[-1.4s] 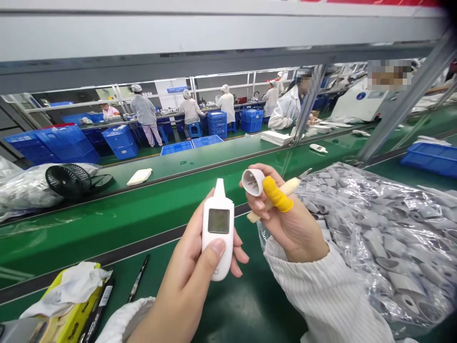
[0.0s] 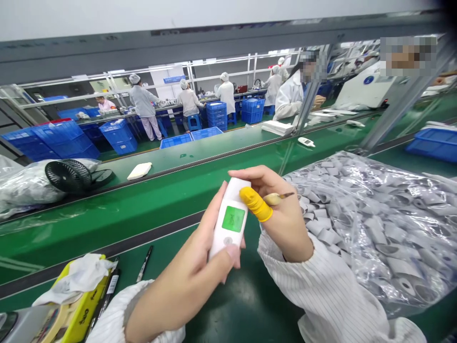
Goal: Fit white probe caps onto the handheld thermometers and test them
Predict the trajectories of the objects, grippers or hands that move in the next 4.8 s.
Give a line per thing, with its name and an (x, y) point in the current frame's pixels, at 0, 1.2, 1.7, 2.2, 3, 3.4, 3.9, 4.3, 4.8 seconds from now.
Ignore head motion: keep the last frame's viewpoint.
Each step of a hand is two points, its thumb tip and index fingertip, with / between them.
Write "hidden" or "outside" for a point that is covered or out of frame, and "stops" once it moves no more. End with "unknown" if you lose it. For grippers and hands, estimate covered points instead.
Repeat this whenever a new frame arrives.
white handheld thermometer: (231, 224) (229, 221) (211, 199) (201, 204) (214, 217) (217, 215) (211, 205) (211, 206) (205, 209)
white probe cap: (239, 189) (238, 192) (220, 175) (201, 171) (227, 188) (224, 182) (213, 176) (213, 177) (205, 177)
cream-handled metal pick: (273, 199) (267, 198) (255, 180) (237, 204) (241, 227) (264, 236) (237, 256) (237, 213) (240, 206)
silver coin battery: hidden hidden hidden (203, 204) (214, 213) (220, 204) (212, 213) (212, 213) (214, 210)
right hand: (231, 191)/(230, 177) (231, 189)/(232, 188) (243, 179)/(239, 177) (229, 202)/(237, 214) (229, 203)/(212, 210) (236, 206)/(225, 206) (214, 223)/(208, 220) (202, 220)/(216, 197) (218, 211)/(218, 185)

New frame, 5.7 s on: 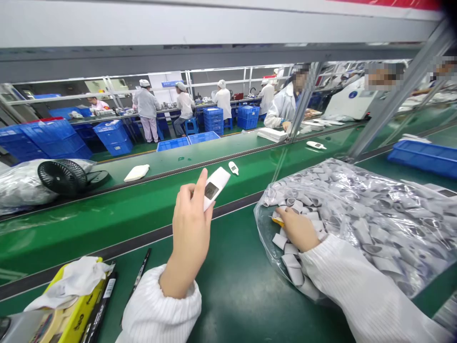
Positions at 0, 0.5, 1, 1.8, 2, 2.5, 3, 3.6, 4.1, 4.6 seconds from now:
white handheld thermometer: (212, 190) (167, 205) (135, 222) stops
white handheld thermometer: (233, 168) (233, 168) (239, 159) (244, 170) hidden (234, 223) (246, 218) (255, 215) (253, 214) (249, 212)
white probe cap: (221, 176) (169, 201) (141, 212) stops
white probe cap: hidden hidden (278, 226) (279, 216) (275, 203) (264, 180) (252, 184) (254, 188) (251, 190) (246, 192)
cream-handled metal pick: (277, 216) (287, 216) (286, 237) (293, 223) (293, 210) (297, 192) (287, 196) (286, 200) (283, 197) (275, 195)
left hand: (205, 201)/(204, 172) (175, 207)/(167, 202) (226, 181)/(224, 173) (209, 176)/(214, 178) (203, 189)/(207, 184) (239, 218)/(229, 189) (252, 226)/(218, 183) (250, 229)/(217, 183) (256, 232)/(243, 228) (249, 226)/(236, 232)
right hand: (288, 219)/(278, 214) (287, 217)/(280, 215) (283, 230)/(272, 217) (272, 220)/(268, 213) (275, 203)/(265, 198) (273, 173)/(264, 167) (247, 184)/(239, 172) (247, 187)/(239, 176) (247, 186)/(240, 182) (242, 184)/(235, 186)

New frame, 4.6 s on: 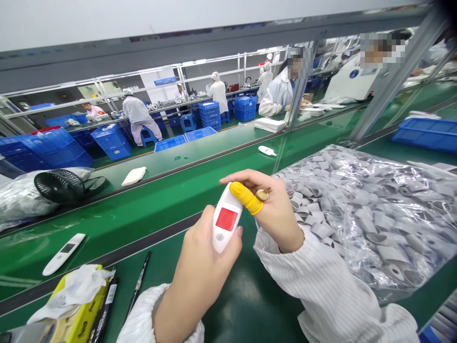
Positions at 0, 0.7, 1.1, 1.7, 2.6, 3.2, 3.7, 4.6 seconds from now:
white handheld thermometer: (226, 219) (227, 217) (235, 226) (233, 222) (202, 201) (201, 204) (206, 209) (211, 209)
white probe cap: (233, 191) (234, 190) (245, 193) (240, 191) (200, 171) (198, 177) (213, 181) (210, 180)
cream-handled metal pick: (262, 194) (261, 193) (278, 181) (270, 187) (239, 196) (229, 203) (231, 203) (231, 250)
silver coin battery: hidden hidden hidden hidden (200, 199) (200, 206) (204, 206) (208, 212)
left hand: (240, 227)/(226, 234) (238, 223)/(224, 232) (241, 231)/(246, 236) (239, 227)/(243, 234) (194, 194)/(204, 186) (199, 200)/(202, 184) (207, 196)/(215, 201) (211, 219)/(212, 192)
right hand: (226, 185)/(221, 187) (226, 184)/(222, 185) (260, 161)/(233, 172) (283, 146)/(248, 148) (225, 199)/(229, 209) (223, 202)/(227, 211) (217, 206)/(214, 207) (215, 219)/(210, 216)

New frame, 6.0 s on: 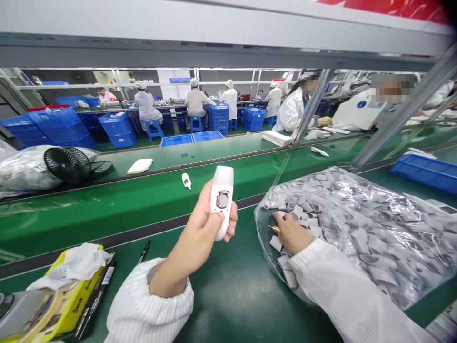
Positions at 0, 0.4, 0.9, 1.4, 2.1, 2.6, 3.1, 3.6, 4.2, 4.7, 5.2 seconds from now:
white handheld thermometer: (221, 202) (222, 197) (188, 193) (169, 199) stops
white handheld thermometer: (186, 181) (186, 181) (186, 181) (186, 181) (183, 182) (237, 218) (242, 210) (239, 208) (247, 206) (244, 205) (248, 204)
white probe cap: (224, 175) (234, 183) (193, 189) (176, 192) stops
white probe cap: hidden hidden hidden hidden (268, 194) (265, 181) (250, 187) stops
cream-handled metal pick: (276, 229) (271, 225) (270, 230) (268, 235) (293, 204) (298, 192) (280, 200) (272, 203) (280, 195) (275, 195) (276, 195)
left hand: (225, 211)/(232, 182) (227, 203)/(226, 179) (197, 193)/(191, 189) unknown
right hand: (284, 224)/(275, 217) (280, 224)/(272, 212) (278, 225)/(268, 225) (278, 228)/(261, 219) (272, 194)/(271, 191) (272, 170)/(265, 165) (245, 189)/(249, 173) (247, 185)/(244, 177) (247, 184)/(242, 182) (245, 182)/(239, 183) (247, 181)/(240, 177)

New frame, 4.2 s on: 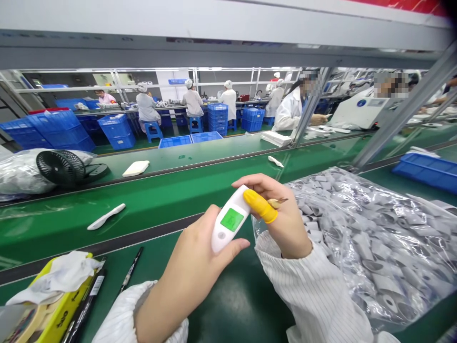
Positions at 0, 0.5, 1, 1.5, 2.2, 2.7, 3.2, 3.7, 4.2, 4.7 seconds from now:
white handheld thermometer: (231, 220) (227, 220) (230, 218) (206, 208) (206, 211) (216, 215) (213, 208) (220, 203) (203, 211) (212, 203)
white probe cap: (242, 195) (239, 195) (239, 193) (208, 178) (215, 184) (228, 189) (218, 182) (225, 183) (206, 183) (218, 184)
cream-handled metal pick: (273, 203) (268, 202) (270, 203) (240, 205) (232, 207) (247, 214) (237, 239) (237, 208) (267, 208) (269, 229)
silver coin battery: hidden hidden hidden (208, 204) (206, 206) (218, 210) (216, 209) (219, 210) (210, 209) hidden
left hand: (245, 236)/(225, 235) (236, 228)/(220, 235) (235, 225)/(221, 231) (206, 197)/(216, 202) (209, 196)/(213, 208) (218, 218)/(228, 203) (217, 218)/(219, 185) (217, 223)/(219, 182) (215, 219)/(215, 188) (219, 211)/(215, 182)
right hand: (238, 191)/(233, 189) (236, 189)/(230, 189) (237, 188)/(232, 183) (233, 204)/(237, 217) (218, 206)/(226, 215) (229, 204)/(222, 207) (220, 214)/(216, 215) (203, 217)/(218, 205) (263, 215)/(255, 212) (277, 231)/(271, 227)

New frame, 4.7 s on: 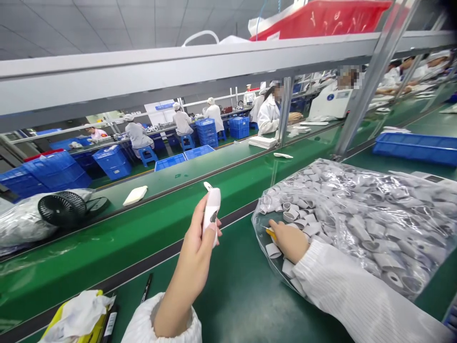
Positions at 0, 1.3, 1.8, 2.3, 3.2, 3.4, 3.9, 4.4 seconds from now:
white handheld thermometer: (211, 215) (148, 233) stops
white handheld thermometer: (208, 186) (197, 194) (186, 203) (212, 232) (222, 230) (224, 228) (230, 229) (228, 227)
white probe cap: (214, 196) (156, 223) stops
white probe cap: hidden (276, 217) (263, 198) (239, 190) (231, 206) (231, 202) stops
cream-handled metal pick: (271, 231) (281, 223) (282, 206) (258, 206) (257, 217) (258, 214) (262, 211) (259, 210)
left hand: (215, 221)/(208, 196) (199, 194)/(194, 193) (177, 192)/(184, 189) (217, 230)/(217, 206) (237, 234)/(218, 197) (234, 236)/(215, 195) (238, 237)/(228, 214) (242, 234)/(226, 242)
right hand: (278, 230)/(272, 229) (280, 223)/(271, 212) (263, 200)/(254, 194) (246, 184)/(239, 183) (227, 208)/(218, 196) (230, 203)/(220, 191) (234, 200)/(224, 194) (232, 198)/(223, 195)

